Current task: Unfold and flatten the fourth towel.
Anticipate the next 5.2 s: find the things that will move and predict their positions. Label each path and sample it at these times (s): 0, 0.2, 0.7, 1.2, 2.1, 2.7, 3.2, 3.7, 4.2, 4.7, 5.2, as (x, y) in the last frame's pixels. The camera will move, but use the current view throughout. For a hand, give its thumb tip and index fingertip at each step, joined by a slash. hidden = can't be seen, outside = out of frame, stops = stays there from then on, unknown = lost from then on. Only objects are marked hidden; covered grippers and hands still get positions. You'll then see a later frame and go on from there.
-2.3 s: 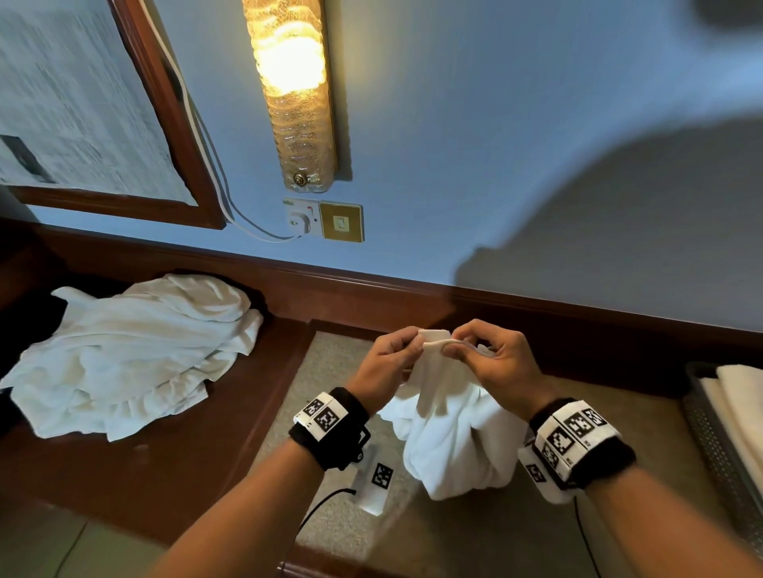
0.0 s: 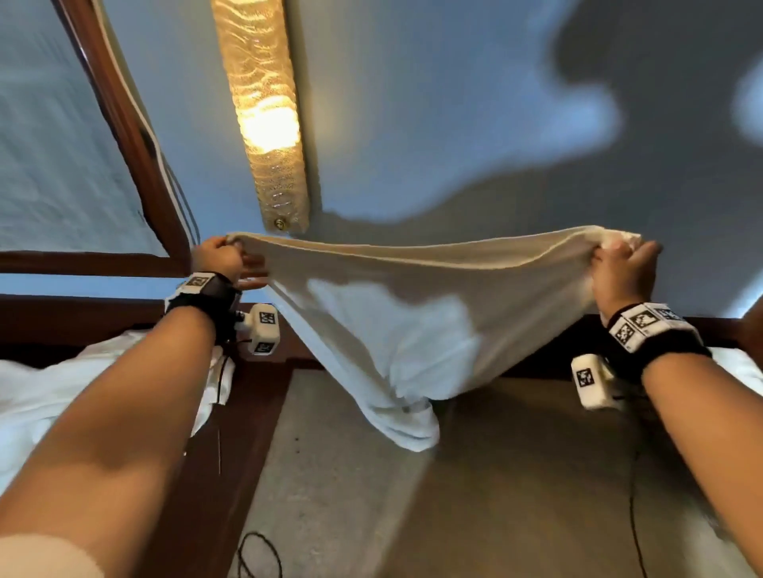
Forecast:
white towel: (420, 324) (459, 321) outside (523, 572) (439, 455) (445, 470) (442, 478) (458, 476) (458, 479) (451, 483) (455, 487)
left hand: (236, 245)/(245, 241) (189, 225)/(198, 211) (20, 247)/(67, 209) (234, 341)/(243, 335) (322, 363)/(314, 358) (433, 407)/(423, 382) (522, 501)/(505, 458) outside (613, 564)/outside (593, 550)/(600, 574) outside
right hand: (615, 240)/(620, 250) (710, 220)/(723, 221) outside (702, 347)/(700, 351) (525, 358)/(532, 358) (526, 420)/(524, 403) (616, 540)/(619, 541) (613, 545)/(623, 572) outside outside outside

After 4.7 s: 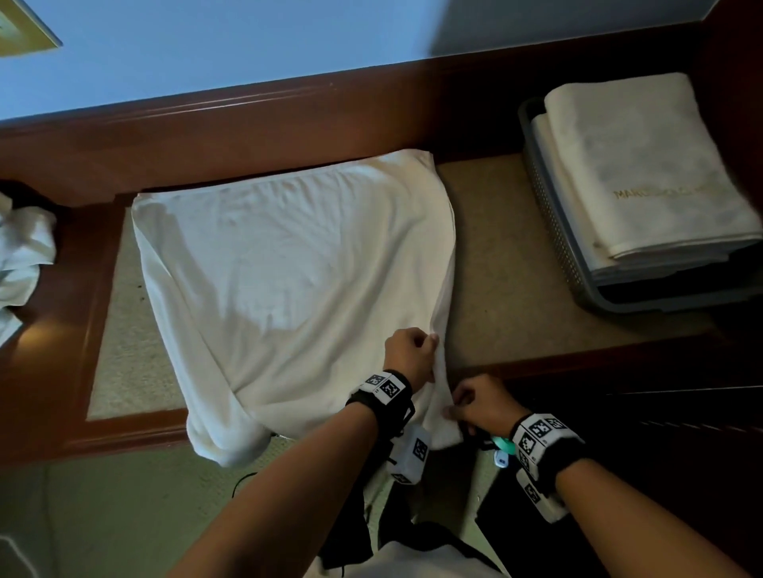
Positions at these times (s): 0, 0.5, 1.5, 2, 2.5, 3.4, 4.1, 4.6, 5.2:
white towel: (300, 300) (312, 302) (326, 294) (309, 291) (293, 291) (297, 293) (282, 291) (293, 292) (307, 297)
left hand: (435, 337)/(434, 356) (442, 375)/(451, 375) (203, 384)/(185, 387) (197, 364)/(197, 369) (204, 380)/(227, 369) (208, 389)/(208, 368) (174, 394)/(185, 380) (177, 379)/(174, 362) (125, 390)/(155, 428)
right hand: (445, 414)/(453, 407) (471, 406)/(473, 410) (244, 414)/(254, 416) (249, 360)/(261, 365) (244, 338)/(255, 350) (238, 356)/(254, 337) (195, 344)/(189, 332) (243, 398)/(239, 388) (251, 402)/(264, 401)

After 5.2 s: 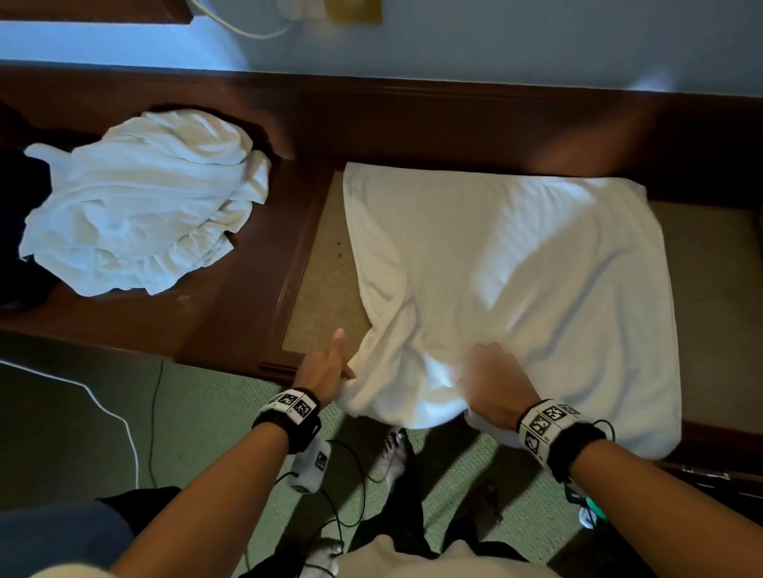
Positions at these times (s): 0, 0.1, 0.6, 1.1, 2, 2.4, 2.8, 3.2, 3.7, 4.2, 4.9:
white towel: (513, 298) (513, 298) (514, 300) (510, 300) (494, 290) (479, 286) (453, 274) (447, 273) (484, 287) (485, 304) (491, 311)
left hand: (346, 334)/(350, 376) (357, 354)/(350, 365) (372, 355)/(363, 371) (319, 366)/(320, 375) (327, 328)/(303, 330) (322, 317)/(317, 323) (307, 300)/(303, 316) (307, 279)/(306, 295) (313, 328)/(297, 330) (354, 394)/(348, 388) (364, 409)/(369, 410)
right hand: (463, 381)/(459, 384) (452, 371)/(451, 357) (439, 379)/(441, 348) (438, 378)/(440, 348) (401, 307)/(402, 296) (380, 279)/(353, 252) (330, 244)/(321, 244) (341, 219)/(341, 204) (409, 338)/(407, 319) (508, 416)/(503, 418) (533, 439)/(533, 426)

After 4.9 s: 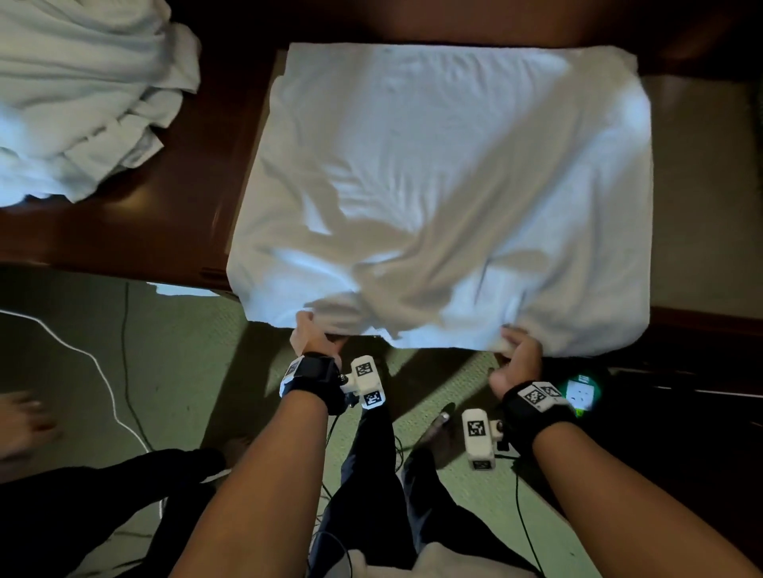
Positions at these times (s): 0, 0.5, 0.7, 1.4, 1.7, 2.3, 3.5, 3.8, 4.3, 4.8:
white towel: (453, 197) (455, 206) (454, 204) (462, 188) (466, 183) (462, 177) (474, 176) (474, 176) (433, 162) (422, 154)
left hand: (320, 312)/(326, 314) (325, 323)/(289, 320) (415, 309)/(390, 268) (541, 291)/(525, 249) (546, 287)/(524, 249) (559, 198)/(547, 158) (550, 191)/(546, 159) (418, 216)/(406, 189) (259, 216)/(248, 212) (265, 142)/(258, 152)
right hand: (495, 332)/(496, 320) (545, 345)/(551, 339) (594, 334)/(593, 336) (621, 261)/(661, 280) (640, 260)/(647, 268) (643, 148)/(646, 162) (563, 180)/(579, 151) (491, 205)/(518, 179) (329, 207)/(361, 178) (338, 163)/(361, 138)

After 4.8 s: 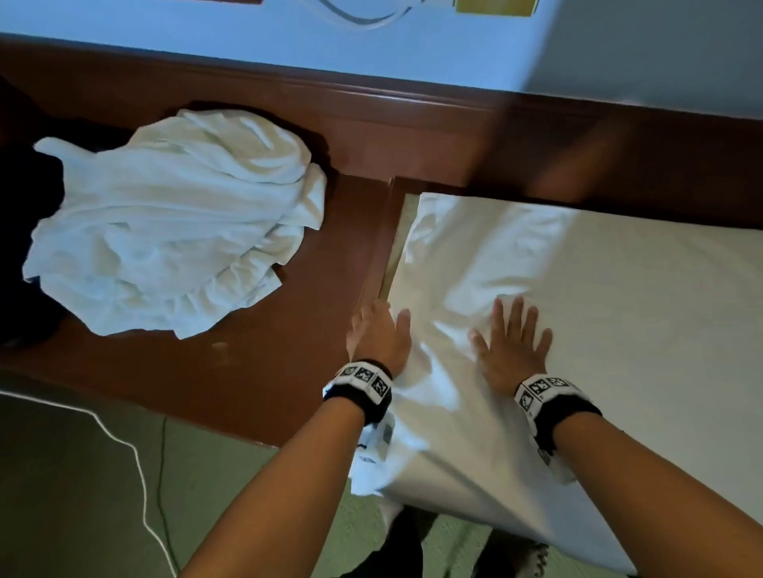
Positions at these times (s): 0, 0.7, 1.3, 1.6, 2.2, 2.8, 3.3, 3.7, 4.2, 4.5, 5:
white towel: (602, 364) (564, 351) (556, 353) (564, 348) (601, 357) (610, 377) (607, 377) (607, 377) (604, 371) (604, 366) (647, 415)
left hand: (405, 311)/(388, 311) (413, 251)/(403, 267) (414, 253)/(401, 272) (406, 262)/(404, 267) (395, 311)/(377, 316) (378, 400)/(361, 417) (435, 469)/(431, 418) (519, 504)/(516, 451) (477, 516)/(482, 518) (458, 509)/(474, 507) (472, 517)/(457, 511)
right hand: (475, 332)/(497, 303) (428, 206)/(432, 198) (436, 187)/(437, 177) (430, 219)/(435, 195) (459, 333)/(476, 299) (486, 422)/(497, 385) (514, 492)/(517, 443) (599, 532)/(613, 483) (641, 569)/(636, 564) (652, 573)/(651, 562) outside

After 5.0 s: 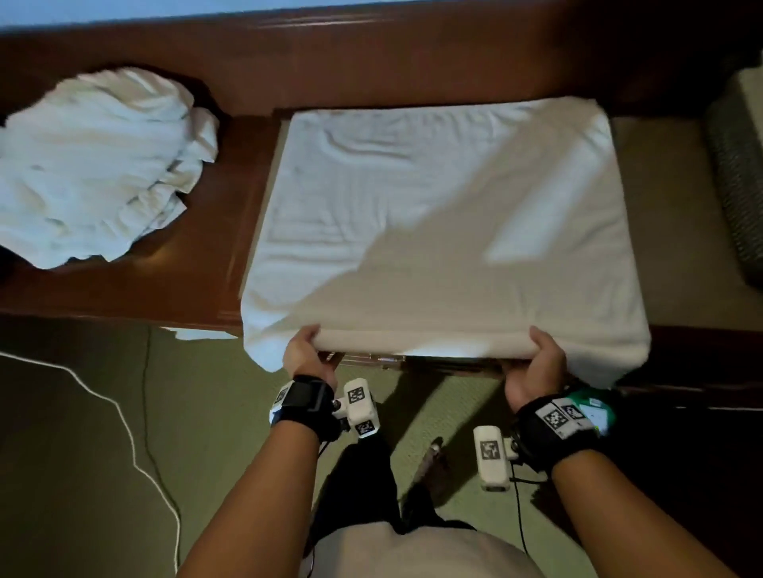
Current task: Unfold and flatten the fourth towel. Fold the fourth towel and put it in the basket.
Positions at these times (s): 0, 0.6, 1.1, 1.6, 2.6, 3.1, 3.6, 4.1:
white towel: (444, 232) (438, 182) (434, 173) (433, 171) (437, 165) stops
left hand: (324, 327)/(317, 329) (308, 162)/(302, 176) (335, 116)/(337, 124) (355, 107)/(349, 111) (494, 170)/(473, 144) (495, 171)/(474, 144) (496, 169)/(474, 142) (461, 182)/(453, 160)
right hand: (524, 328)/(525, 326) (561, 149)/(560, 153) (541, 93)/(536, 108) (509, 95)/(510, 108) (553, 143)/(561, 117) (602, 157)/(622, 167) (530, 188)/(529, 168) (504, 187)/(516, 171)

